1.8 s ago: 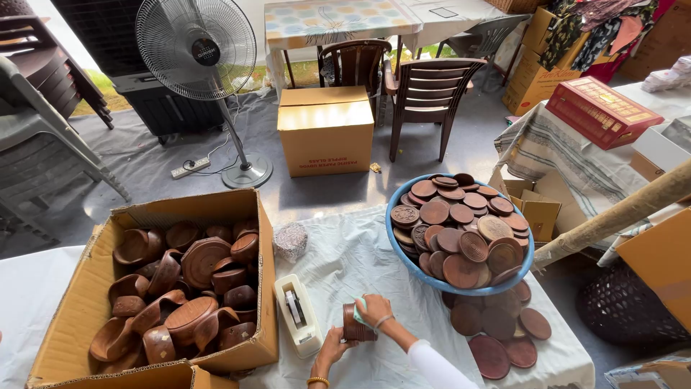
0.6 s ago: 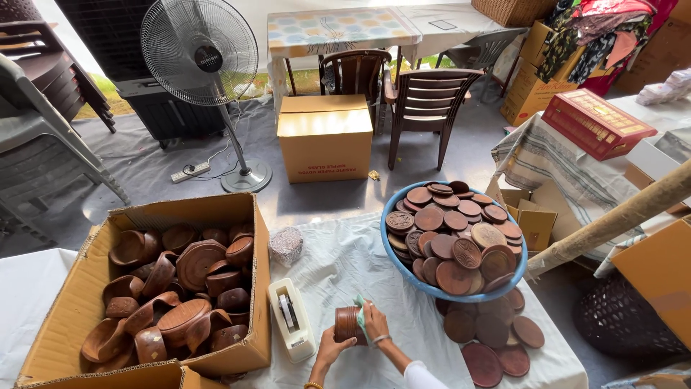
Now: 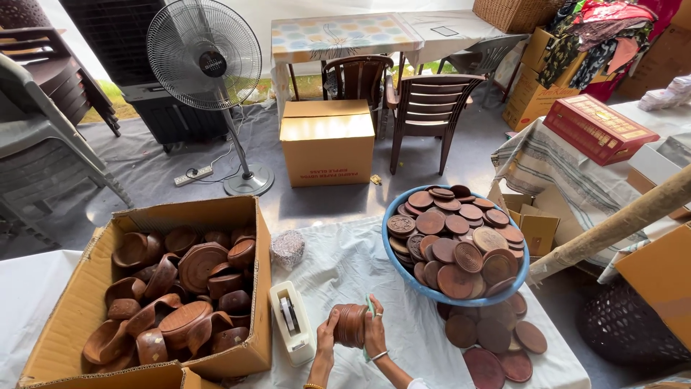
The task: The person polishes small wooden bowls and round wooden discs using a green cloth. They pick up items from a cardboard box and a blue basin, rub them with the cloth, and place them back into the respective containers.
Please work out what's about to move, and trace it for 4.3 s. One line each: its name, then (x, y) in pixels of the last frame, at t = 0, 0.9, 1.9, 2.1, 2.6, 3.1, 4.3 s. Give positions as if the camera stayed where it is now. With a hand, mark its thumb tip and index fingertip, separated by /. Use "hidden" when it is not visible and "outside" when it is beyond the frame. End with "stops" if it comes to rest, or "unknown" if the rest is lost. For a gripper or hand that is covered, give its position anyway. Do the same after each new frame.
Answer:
ribbed wooden bowl: (350, 325) (342, 324) (342, 312) (352, 324) (345, 317) (346, 318) (333, 303)
green cloth: (370, 307) (350, 317) (352, 331) (367, 320) (351, 329) (361, 330) (335, 302)
left hand: (334, 310)/(345, 312) (331, 310)/(340, 309) (338, 302)/(342, 306) (346, 302)/(344, 319) (335, 298)/(340, 312) (352, 299)/(347, 316) (327, 289)/(330, 304)
right hand: (370, 311)/(371, 294) (347, 316)/(346, 299) (341, 297)/(339, 291) (349, 290)/(349, 308) (349, 302)/(347, 288) (359, 296)/(355, 300) (332, 310)/(334, 287)

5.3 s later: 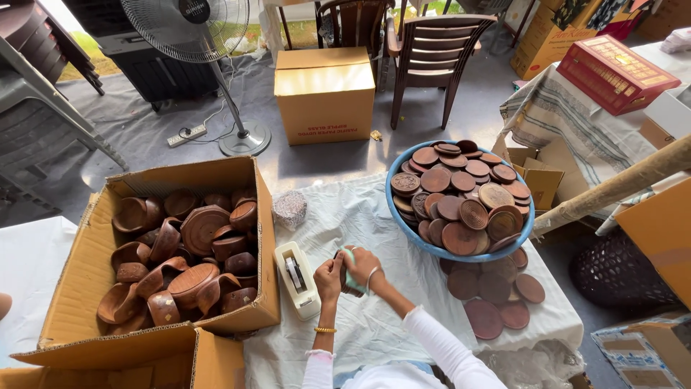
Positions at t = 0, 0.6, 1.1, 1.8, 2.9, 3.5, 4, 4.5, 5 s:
ribbed wooden bowl: (348, 276) (345, 276) (360, 256) (359, 272) (343, 257) (344, 264) (342, 243) stops
green cloth: (352, 273) (355, 269) (346, 252) (362, 266) (361, 252) (354, 262) (349, 266) (364, 262) (351, 261)
left hand: (341, 253)/(340, 269) (342, 262)/(346, 269) (328, 262)/(339, 257) (341, 258)/(351, 259) (317, 258)/(326, 250) (324, 255)/(334, 251) (324, 258)/(339, 247) (328, 261)/(338, 251) (336, 262)/(348, 252)
right hand: (342, 255)/(344, 253) (349, 266)/(346, 248) (337, 276)/(333, 257) (345, 246)/(351, 250) (363, 235)/(357, 231) (352, 231)/(343, 224) (360, 238)/(363, 226) (364, 230)/(351, 230) (355, 244)/(357, 222)

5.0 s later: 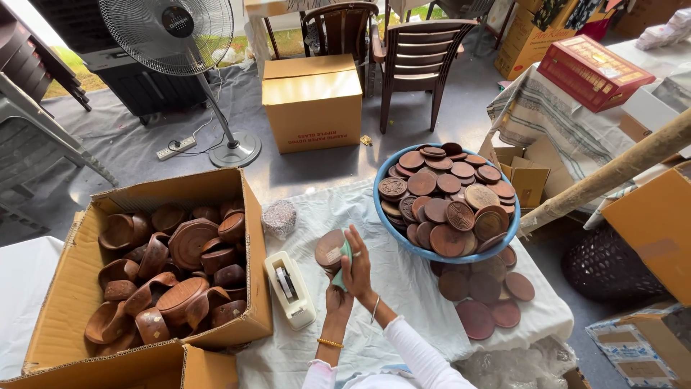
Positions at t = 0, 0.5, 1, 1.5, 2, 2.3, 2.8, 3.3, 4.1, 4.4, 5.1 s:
green cloth: (342, 269) (344, 261) (348, 277) (354, 276) (357, 238) (353, 247) (349, 243) (351, 242) (333, 257) (345, 234) (339, 250)
left hand: (329, 270)/(341, 260) (326, 265)/(338, 254) (326, 270)/(339, 259) (320, 268)/(332, 257) (320, 271)/(328, 259) (318, 271)/(327, 258) (319, 269)/(329, 258) (318, 268)/(329, 257) (315, 264)/(324, 262) (313, 269)/(324, 262) (317, 271)/(326, 265)
right hand: (346, 252)/(347, 230) (345, 248)/(347, 223) (350, 255)/(351, 242) (351, 258)/(350, 249) (360, 255)/(350, 241) (359, 264)/(347, 251) (359, 264)/(347, 249) (358, 262)/(348, 249) (342, 272)/(337, 254) (356, 252)/(347, 231) (351, 268)/(341, 247)

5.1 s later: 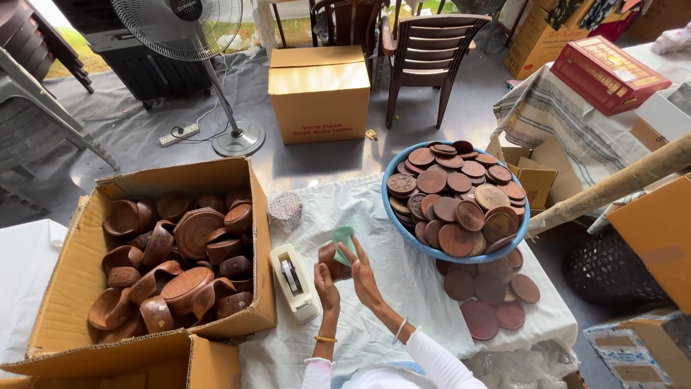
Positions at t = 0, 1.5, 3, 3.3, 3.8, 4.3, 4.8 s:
ribbed wooden bowl: (334, 260) (349, 267) (336, 265) (345, 293) (345, 283) (343, 285) (351, 283)
green cloth: (343, 243) (359, 259) (351, 257) (337, 281) (357, 271) stops
left hand: (320, 263)/(329, 258) (333, 263)/(339, 264) (315, 266)/(333, 263) (320, 281)/(334, 281) (317, 262)/(325, 280) (309, 261)/(325, 275) (347, 258)/(340, 269)
right hand: (356, 261)/(345, 240) (360, 233)/(349, 237) (332, 285)/(329, 262) (333, 262)/(334, 251) (353, 255)/(345, 266) (354, 256)/(344, 266) (362, 257)/(352, 262)

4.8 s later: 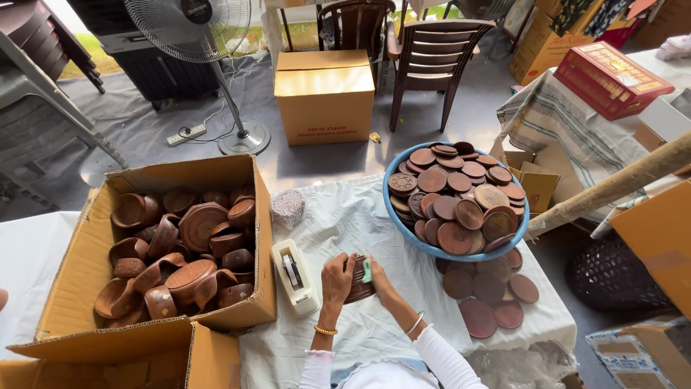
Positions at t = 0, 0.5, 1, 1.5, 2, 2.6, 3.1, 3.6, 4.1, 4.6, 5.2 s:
ribbed wooden bowl: (357, 279) (355, 274) (352, 274) (340, 266) (361, 258) (347, 261) (352, 264) (352, 264) (357, 262) (356, 262) (349, 254)
green cloth: (367, 271) (371, 265) (358, 267) (354, 248) (383, 255) (374, 263) (359, 244) (364, 268) hidden hidden (366, 259)
left hand: (354, 254)/(347, 265) (337, 254)/(342, 262) (336, 259)/(342, 265) (324, 259)/(333, 259) (348, 261)/(350, 260) (335, 260)/(352, 256) (367, 278)/(332, 244) (353, 273)/(349, 249) (354, 271)/(358, 249) (353, 271)/(354, 250) (317, 268)/(348, 259)
right hand: (369, 255)/(358, 259) (369, 247)/(353, 258) (349, 255)/(354, 250) (344, 276)/(341, 254) (377, 243)/(357, 250) (371, 260)/(374, 247) (372, 251)/(366, 242) (364, 254)/(353, 266) (353, 289)/(349, 278) (350, 289)/(350, 281) (351, 279)/(349, 271)

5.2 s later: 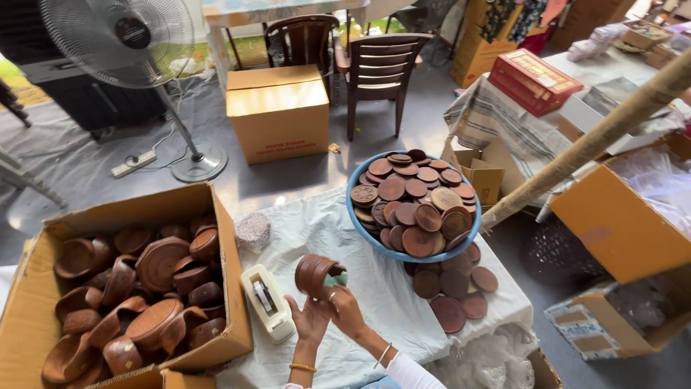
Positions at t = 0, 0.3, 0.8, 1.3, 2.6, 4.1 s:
ribbed wooden bowl: (318, 277) (319, 287) (332, 285) (323, 275) (328, 264) (308, 262)
green cloth: (336, 280) (331, 299) hidden hidden (329, 264) (326, 258)
left hand: (288, 295)/(318, 281) (303, 290)/(317, 281) (321, 283)/(331, 281) (311, 271)/(320, 269) (319, 268)/(327, 268) (290, 257)/(304, 256)
right hand: (323, 301)/(320, 294) (317, 312)/(313, 297) (334, 319)/(342, 308) (339, 299)/(325, 288) (321, 268)/(317, 271) (321, 302)/(316, 272)

